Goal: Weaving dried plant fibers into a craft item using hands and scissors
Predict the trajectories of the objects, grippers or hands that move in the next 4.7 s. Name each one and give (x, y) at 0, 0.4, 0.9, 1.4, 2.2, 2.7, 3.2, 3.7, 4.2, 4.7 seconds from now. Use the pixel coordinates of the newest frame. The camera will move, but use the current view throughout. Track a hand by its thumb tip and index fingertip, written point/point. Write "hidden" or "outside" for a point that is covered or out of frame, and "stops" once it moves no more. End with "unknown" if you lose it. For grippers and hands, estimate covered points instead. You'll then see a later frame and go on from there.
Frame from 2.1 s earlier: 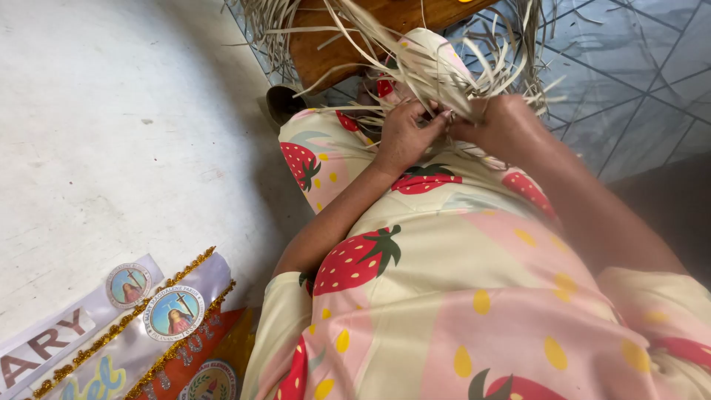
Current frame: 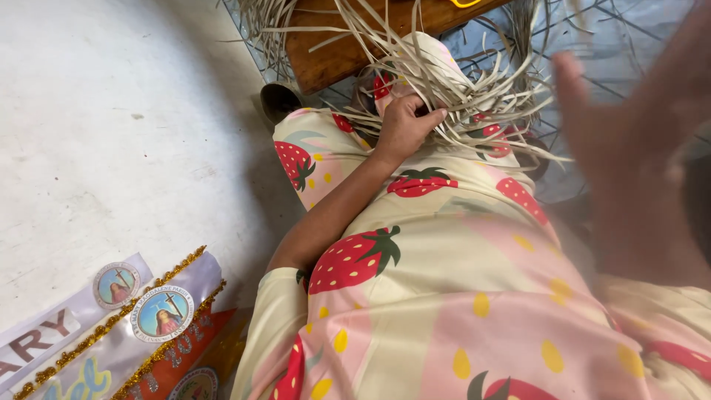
partly woven dried fiber piece: (461, 113) (456, 113) (455, 108) (434, 94) (429, 90) (439, 103) (456, 66) (450, 79) (451, 87) (444, 86)
left hand: (446, 113)/(440, 115) (443, 109)/(436, 116) (447, 109)/(440, 113) (435, 99)/(422, 98) (417, 94)/(401, 97) (426, 101)/(417, 100) (460, 79)/(436, 99) (454, 91)/(429, 110) (454, 97)/(424, 121) (440, 93)/(426, 111)

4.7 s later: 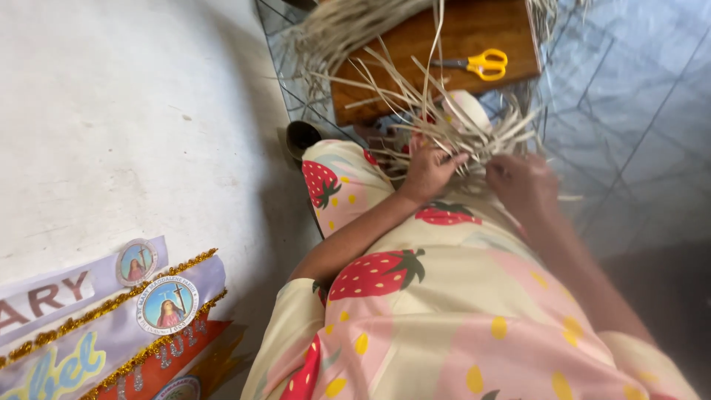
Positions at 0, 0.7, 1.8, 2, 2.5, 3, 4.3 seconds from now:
partly woven dried fiber piece: (472, 149) (474, 166) (479, 176) (482, 177) (480, 177) (475, 181) (481, 177)
left hand: (473, 152)/(456, 165) (473, 170)/(460, 178) (470, 177)/(463, 176) (471, 177)/(459, 181) (471, 179)/(470, 171) (459, 173)/(460, 172) (481, 173)/(474, 166)
right hand: (489, 173)/(494, 167) (480, 175)/(485, 172) (490, 168)/(488, 165) (490, 168)/(495, 168) (493, 172)/(497, 160) (485, 164)/(481, 161) (484, 156)/(484, 151)

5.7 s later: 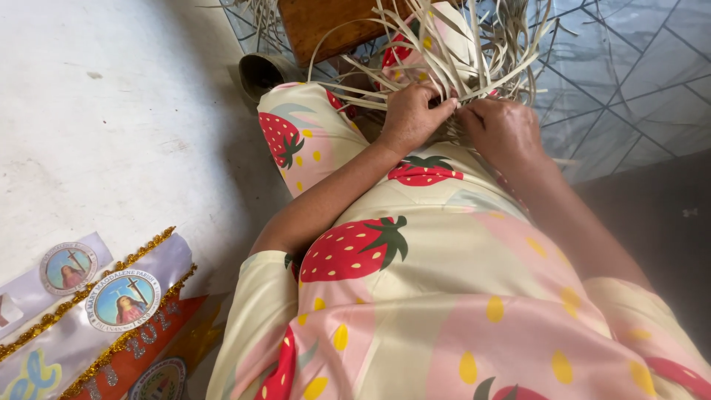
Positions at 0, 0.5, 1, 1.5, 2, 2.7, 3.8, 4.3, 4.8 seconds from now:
partly woven dried fiber piece: (458, 106) (465, 104) (462, 111) (471, 113) (465, 112) (469, 112) (467, 106) stops
left hand: (451, 100)/(444, 107) (461, 103)/(448, 105) (454, 108)/(453, 109) (459, 111)/(456, 110) (459, 114)/(457, 108) (461, 108)/(458, 110) (453, 102)/(461, 99) (459, 100)/(457, 100) (460, 98)/(456, 101)
right hand: (465, 116)/(470, 118) (466, 129)/(473, 120) (474, 100)/(470, 99) (493, 124)/(494, 118) (476, 96)/(473, 80) (485, 90)/(481, 90) (492, 109)/(497, 94) (477, 121)/(480, 119) (483, 121)/(481, 112)

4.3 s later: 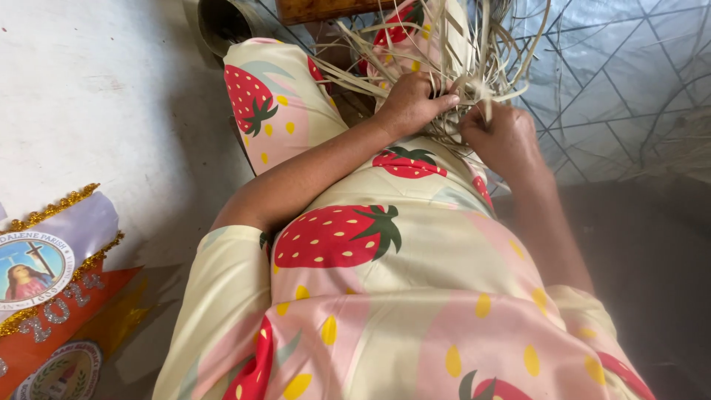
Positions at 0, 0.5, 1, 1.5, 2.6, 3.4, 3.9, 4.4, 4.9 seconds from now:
partly woven dried fiber piece: (461, 106) (461, 106) (460, 105) (462, 106) (461, 101) (462, 96) (458, 94) (462, 92) (453, 92)
left hand: (454, 101)/(450, 101) (454, 99)/(447, 101) (457, 105)/(454, 100) (453, 109)/(456, 99) (459, 94)/(460, 86) (453, 90)/(456, 84) (455, 89)/(457, 87) (447, 84)/(448, 72) (442, 88)/(443, 82)
right hand: (468, 124)/(470, 124) (473, 126)/(472, 117) (479, 89)/(475, 79) (472, 77)/(472, 76) (470, 129)/(472, 116) (484, 60)/(481, 51) (485, 82)/(483, 73) (469, 58)/(469, 45) (465, 59)/(466, 55)

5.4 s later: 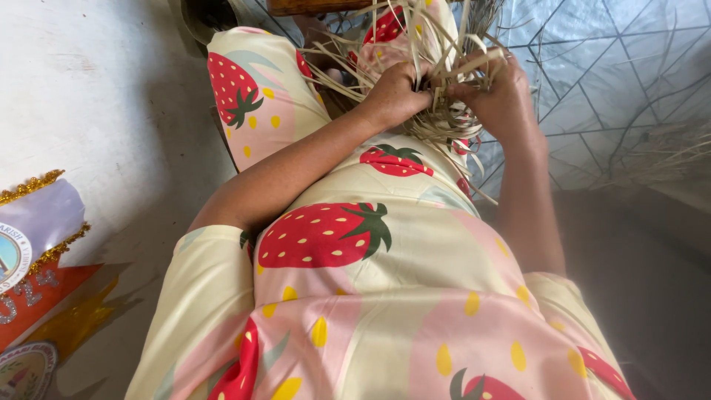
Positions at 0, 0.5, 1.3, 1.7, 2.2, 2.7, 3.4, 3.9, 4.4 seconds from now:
left hand: (430, 99)/(436, 95) (434, 92)/(434, 90) (444, 110)/(429, 106) (440, 107)/(432, 109) (440, 102)/(427, 110) (444, 106)/(429, 107) (448, 102)/(440, 110) (440, 119)/(440, 112) (441, 119)/(437, 117)
right hand: (454, 91)/(464, 66) (531, 129)/(525, 124) (449, 97)/(448, 83) (456, 116)/(458, 112) (449, 143)/(453, 130) (461, 82)/(468, 78) (455, 131)/(460, 124) (463, 93)/(478, 93) (459, 107)/(468, 90)

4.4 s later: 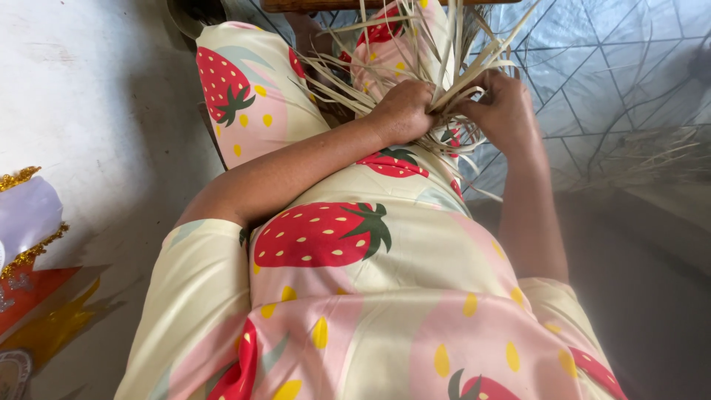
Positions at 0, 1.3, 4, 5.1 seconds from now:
partly woven dried fiber piece: (442, 113) (439, 110) (420, 97) (421, 92)
left hand: (438, 120)/(434, 117) (425, 126)/(429, 114) outside (379, 83)/(375, 69)
right hand: (457, 108)/(466, 91) (449, 109)/(445, 92) (419, 126)/(436, 136) (450, 98)/(454, 93)

